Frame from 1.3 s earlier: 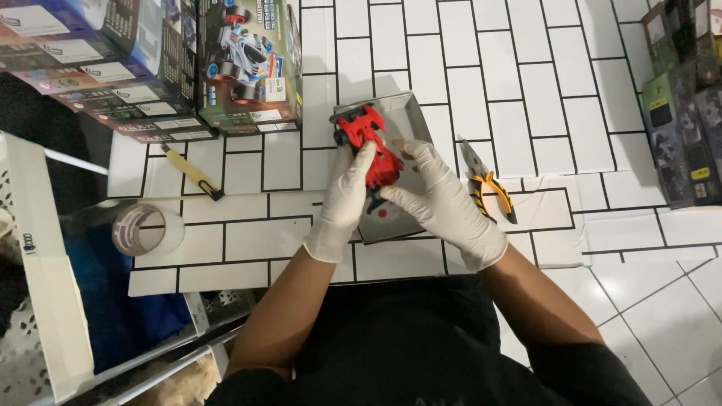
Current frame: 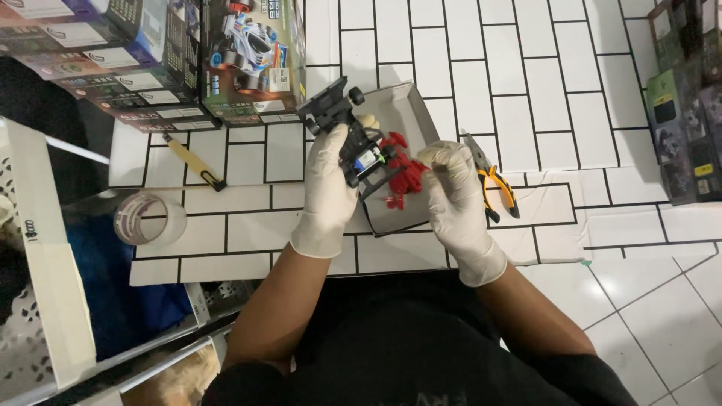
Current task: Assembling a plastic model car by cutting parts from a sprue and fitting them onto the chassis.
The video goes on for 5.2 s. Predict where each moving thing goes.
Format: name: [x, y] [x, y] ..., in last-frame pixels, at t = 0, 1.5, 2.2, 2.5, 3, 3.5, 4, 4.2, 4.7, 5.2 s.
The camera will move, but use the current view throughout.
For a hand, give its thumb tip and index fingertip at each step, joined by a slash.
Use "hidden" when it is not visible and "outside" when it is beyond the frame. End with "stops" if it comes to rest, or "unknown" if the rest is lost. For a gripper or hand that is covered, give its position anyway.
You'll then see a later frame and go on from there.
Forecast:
black model car chassis: [351, 138] [370, 169] [369, 125] [372, 120] [365, 128] [365, 128] [365, 128] [365, 128] [370, 124] [375, 114]
thin metal axle: hidden [388, 144] [433, 126] [417, 147] [376, 164] hidden hidden hidden [388, 180] hidden
small black wheel: [357, 96] [404, 145] hidden hidden hidden hidden hidden hidden [412, 145] hidden
small silver and blue motor: [365, 161] [369, 191] [363, 148] [362, 143] [361, 131] stops
axle with green gear: [378, 153] [382, 199] [370, 161] hidden hidden hidden hidden hidden hidden hidden
left hand: [350, 126]/[357, 115] [355, 182]/[363, 169] [361, 125]/[344, 101] [382, 121]/[370, 71] [374, 175]/[374, 174] [427, 192]/[434, 167] [431, 186]/[423, 172] [430, 172]/[418, 161] [381, 155]/[359, 103] [381, 130]/[363, 123]
right hand: [421, 169]/[416, 161] [409, 166]/[411, 154] [450, 132]/[447, 126] [432, 158]/[431, 150] [493, 139]/[474, 144] [417, 178]/[419, 167] [421, 179]/[422, 169] [427, 166]/[424, 159] [425, 140]/[420, 134] [396, 171]/[404, 165]

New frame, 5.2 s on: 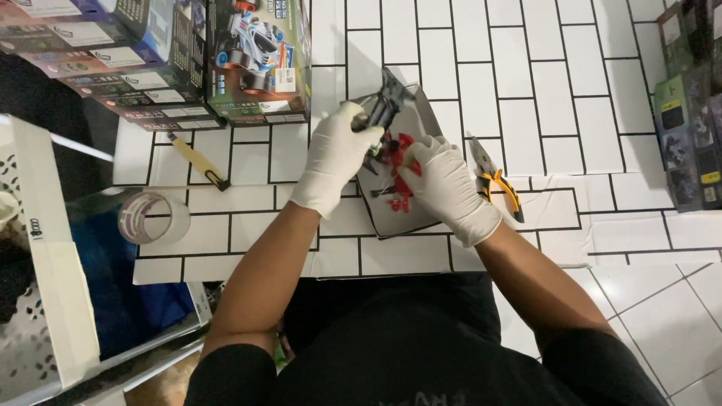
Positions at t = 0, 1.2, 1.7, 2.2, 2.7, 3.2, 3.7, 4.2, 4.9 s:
black model car chassis: [381, 115] [384, 118] [384, 118] [384, 118] [393, 110] [392, 130] [383, 172] [379, 168] [379, 166]
small black wheel: hidden [424, 176] [424, 188] [424, 199] [424, 211] stops
small silver and blue motor: [374, 137] [374, 137] [374, 137] [374, 137] [388, 159] [402, 181] [387, 212] [381, 203] [383, 198]
left hand: [387, 132]/[370, 124] [426, 167]/[422, 167] [420, 187]/[422, 181] [405, 175]/[404, 157] [375, 119]/[365, 107] [395, 137]/[389, 122] [385, 175]/[380, 160] [375, 169]/[369, 153] [379, 173]/[370, 157]
right hand: [401, 172]/[409, 167] [422, 177]/[418, 162] [419, 185]/[414, 180] [427, 176]/[417, 167] [418, 148]/[413, 139] [405, 123]/[408, 105] [399, 150]/[396, 142] [391, 160]/[392, 141] [392, 152]/[392, 150]

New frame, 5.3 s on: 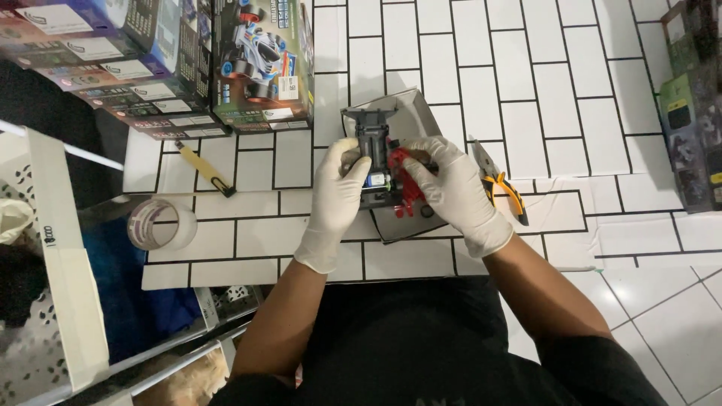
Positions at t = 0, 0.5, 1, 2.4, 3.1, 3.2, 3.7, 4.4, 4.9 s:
black model car chassis: [373, 156] [353, 132] [372, 121] [381, 106] [395, 171] [396, 173] [414, 188] [379, 210] [366, 173]
small silver and blue motor: [376, 180] hidden hidden [386, 137] [422, 157] [424, 158] [428, 170] [404, 189] [373, 151]
axle with green gear: hidden hidden hidden hidden [420, 138] [422, 138] [416, 155] [395, 179] [404, 169]
left hand: [369, 157]/[361, 142] [362, 133]/[346, 126] [408, 171]/[398, 124] [384, 113]/[372, 119] [350, 144]/[365, 123] [365, 162]/[378, 146] [421, 170]/[419, 146] [403, 190]/[402, 172] [374, 157]/[364, 133]
right hand: [403, 159]/[403, 146] [463, 160]/[452, 169] [437, 187]/[432, 160] [418, 194]/[412, 184] [443, 164]/[453, 153] [443, 167]/[451, 155] [448, 174]/[453, 160] [411, 172]/[411, 172] [408, 167]/[403, 157]

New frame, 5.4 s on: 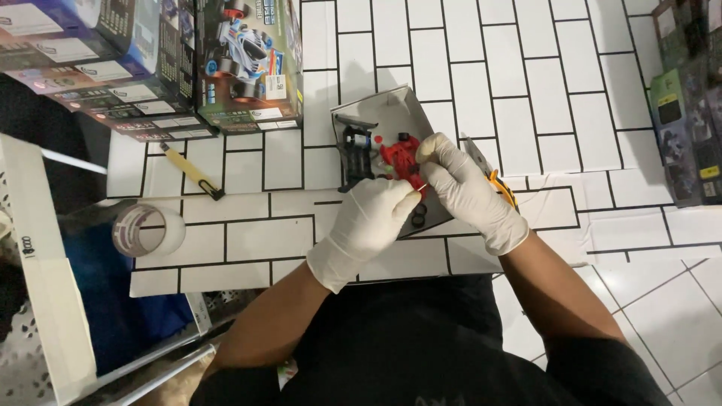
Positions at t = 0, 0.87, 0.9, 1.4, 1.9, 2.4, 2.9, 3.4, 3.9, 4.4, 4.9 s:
black model car chassis: [357, 156] [357, 156] [357, 156] [357, 156] [364, 159] [366, 151] [368, 182] [360, 143] stops
orange-handled pliers: [492, 178] [492, 178] [492, 178] [492, 178] [492, 178] [492, 178] [492, 178] [492, 178] [490, 176] [487, 171] [442, 206]
small silver and blue motor: [360, 141] [360, 141] [360, 141] [360, 141] [362, 142] [373, 142] [391, 164] [417, 168] [436, 171] [413, 146] [390, 185]
axle with green gear: [420, 189] hidden hidden hidden [394, 175] hidden hidden hidden hidden hidden hidden
left hand: [420, 195]/[403, 205] [431, 204]/[434, 181] [429, 204]/[432, 184] [431, 197]/[426, 182] [367, 164]/[335, 129] [358, 154]/[347, 142] [373, 166]/[372, 144] [357, 138]/[348, 109] [430, 182]/[437, 156] [414, 152]/[423, 135] [388, 185]/[411, 175]
right hand: [425, 164]/[415, 157] [421, 193]/[425, 185] [422, 193]/[425, 186] [423, 196]/[422, 186] [425, 183]/[422, 174] [419, 171]/[410, 145] [391, 182]/[382, 145] [408, 144]/[416, 134] [483, 190]/[501, 162] [483, 190]/[478, 166] [459, 218]/[428, 194]

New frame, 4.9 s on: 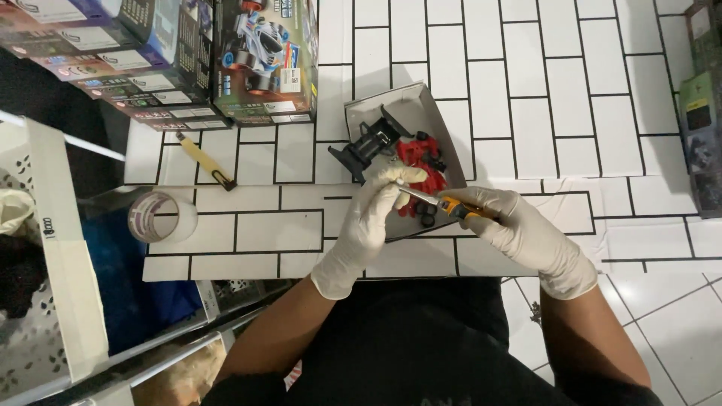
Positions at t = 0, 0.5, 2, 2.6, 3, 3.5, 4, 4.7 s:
black model car chassis: [370, 143] [370, 143] [389, 163] [384, 144] [386, 150] [379, 140] [381, 135] [379, 144]
orange-handled pliers: [451, 206] [426, 208] hidden [504, 218] stops
left hand: [397, 183]/[421, 174] [391, 171]/[399, 163] [357, 148]/[363, 111] [367, 165]/[360, 122] [371, 166]/[364, 125] [365, 137]/[358, 110] [366, 137]/[368, 113] [370, 150]/[362, 119]
right hand: [468, 219]/[438, 194] [433, 227]/[417, 195] [433, 198]/[455, 119] [399, 203]/[408, 158] [404, 193]/[395, 170] [396, 185]/[385, 174] [408, 166]/[407, 178] [387, 185]/[374, 169]

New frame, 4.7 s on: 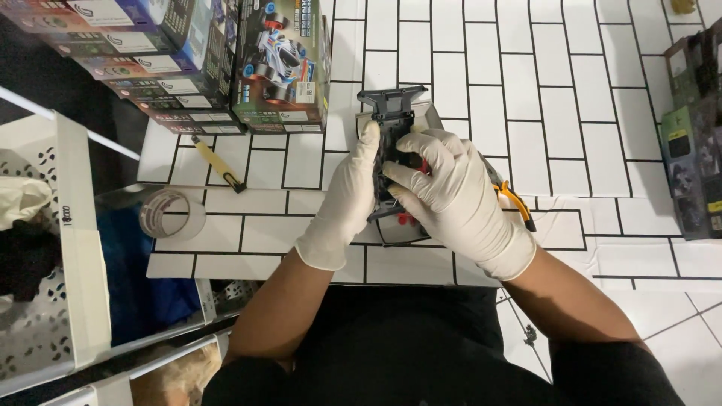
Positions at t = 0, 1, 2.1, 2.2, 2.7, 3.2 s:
left hand: [380, 153]/[374, 126] [382, 120]/[379, 121] [379, 126]/[390, 125] [383, 123]/[386, 113] [377, 120]/[386, 136] [370, 120]/[388, 158]
right hand: [396, 184]/[386, 168] [392, 174]/[395, 168] [396, 169]/[399, 172] [399, 163]/[404, 170] [401, 172]/[402, 176] [403, 178]/[405, 175]

